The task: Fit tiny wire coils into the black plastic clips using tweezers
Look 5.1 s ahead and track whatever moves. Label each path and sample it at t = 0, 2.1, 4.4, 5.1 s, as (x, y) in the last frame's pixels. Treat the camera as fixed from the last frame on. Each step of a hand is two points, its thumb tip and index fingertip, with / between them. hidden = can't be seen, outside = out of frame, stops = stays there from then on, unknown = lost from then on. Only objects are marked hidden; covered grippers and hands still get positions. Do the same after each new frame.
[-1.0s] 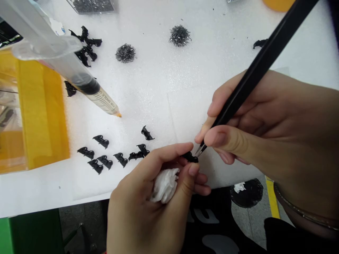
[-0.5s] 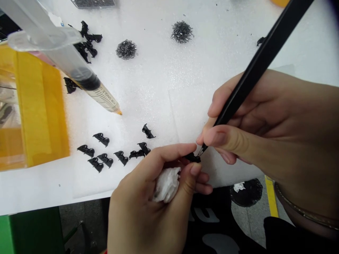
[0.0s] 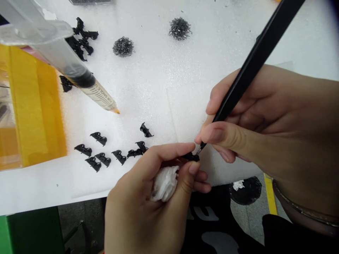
left hand: (194, 165)/(197, 154) (128, 145)/(139, 145) unknown

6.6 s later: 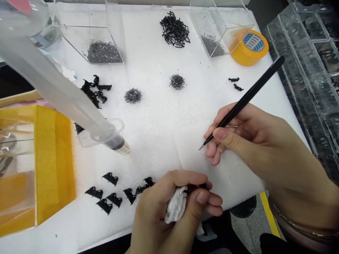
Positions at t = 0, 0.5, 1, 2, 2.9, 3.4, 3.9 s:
black tweezers: (243, 102) (259, 118) (263, 118) (255, 122) (253, 122) (257, 123) outside
crumpled white tissue: (176, 205) (175, 196) (178, 198) (180, 199) (181, 200) (181, 200) hidden
black plastic clip: (198, 187) (200, 178) (200, 179) (201, 179) (202, 179) (202, 175) (238, 100)
left hand: (210, 192)/(210, 185) (203, 181)/(202, 173) (204, 180)/(204, 173) (203, 182)/(207, 177) (204, 183)/(209, 180) (208, 182)/(203, 176) (145, 208)/(138, 186)
right hand: (212, 129)/(216, 127) (225, 155)/(226, 147) (247, 163)/(228, 152) (228, 159)/(223, 150) (225, 159)/(222, 153) (222, 162)/(222, 144) (258, 90)/(263, 77)

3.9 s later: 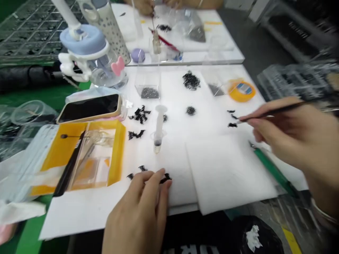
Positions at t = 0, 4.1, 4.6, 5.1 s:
black tweezers: (289, 108) (188, 101) (187, 101) (194, 95)
right hand: (244, 119)/(246, 113) (174, 116)/(177, 112) (173, 116)/(176, 112) (182, 111)/(187, 110)

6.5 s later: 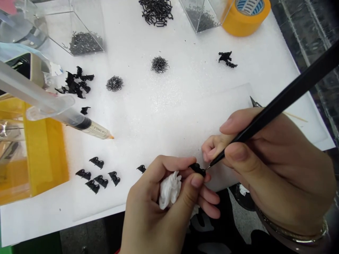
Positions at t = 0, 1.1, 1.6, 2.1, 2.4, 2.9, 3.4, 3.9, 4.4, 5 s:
black tweezers: hidden hidden hidden (290, 109) (285, 119) (288, 121) (282, 135) (281, 129) (277, 140) (269, 131)
left hand: (207, 177)/(197, 171) (205, 176)/(198, 173) (201, 176)/(192, 172) (201, 173)/(190, 168) (201, 173)/(190, 168) (202, 172)/(189, 169) (202, 173)/(189, 169) (201, 173)/(187, 168) (200, 172)/(186, 167) (200, 173)/(189, 169)
right hand: (229, 151)/(228, 132) (232, 159)/(233, 140) (227, 156)/(227, 142) (227, 152)/(227, 136) (225, 154)/(229, 140) (226, 159)/(233, 143) (235, 157)/(241, 151) (226, 154)/(232, 146) (231, 155)/(235, 152) (237, 153)/(234, 141)

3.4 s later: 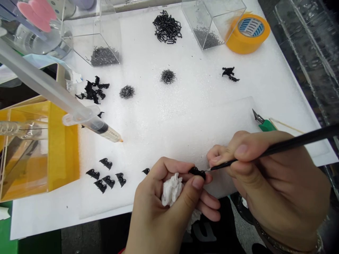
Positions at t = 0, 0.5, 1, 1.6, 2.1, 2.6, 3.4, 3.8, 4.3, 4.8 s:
black tweezers: (278, 147) (277, 143) (274, 152) (266, 143) (262, 137) (262, 137) (265, 136) (264, 135) (257, 132) (258, 131)
left hand: (205, 178)/(193, 174) (204, 179)/(191, 173) (203, 178)/(190, 172) (203, 179)/(193, 174) (204, 179)/(195, 173) (205, 181)/(196, 175) (206, 179)/(199, 172) (205, 181)/(199, 172) (207, 179)/(198, 171) (206, 181)/(200, 173)
right hand: (236, 165)/(241, 160) (228, 161)/(234, 155) (233, 163)/(237, 160) (238, 161)/(235, 151) (240, 159)/(236, 149) (237, 157)/(232, 151) (237, 159)/(233, 152) (239, 157)/(234, 151) unknown

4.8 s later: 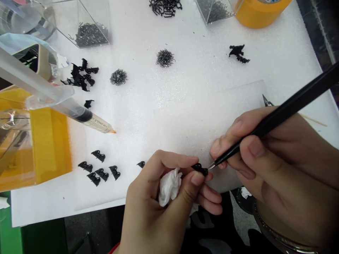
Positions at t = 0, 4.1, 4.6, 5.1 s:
black tweezers: hidden (126, 22) hidden (259, 154)
crumpled white tissue: (170, 187) hidden hidden (173, 173)
black plastic clip: (141, 164) hidden hidden (177, 168)

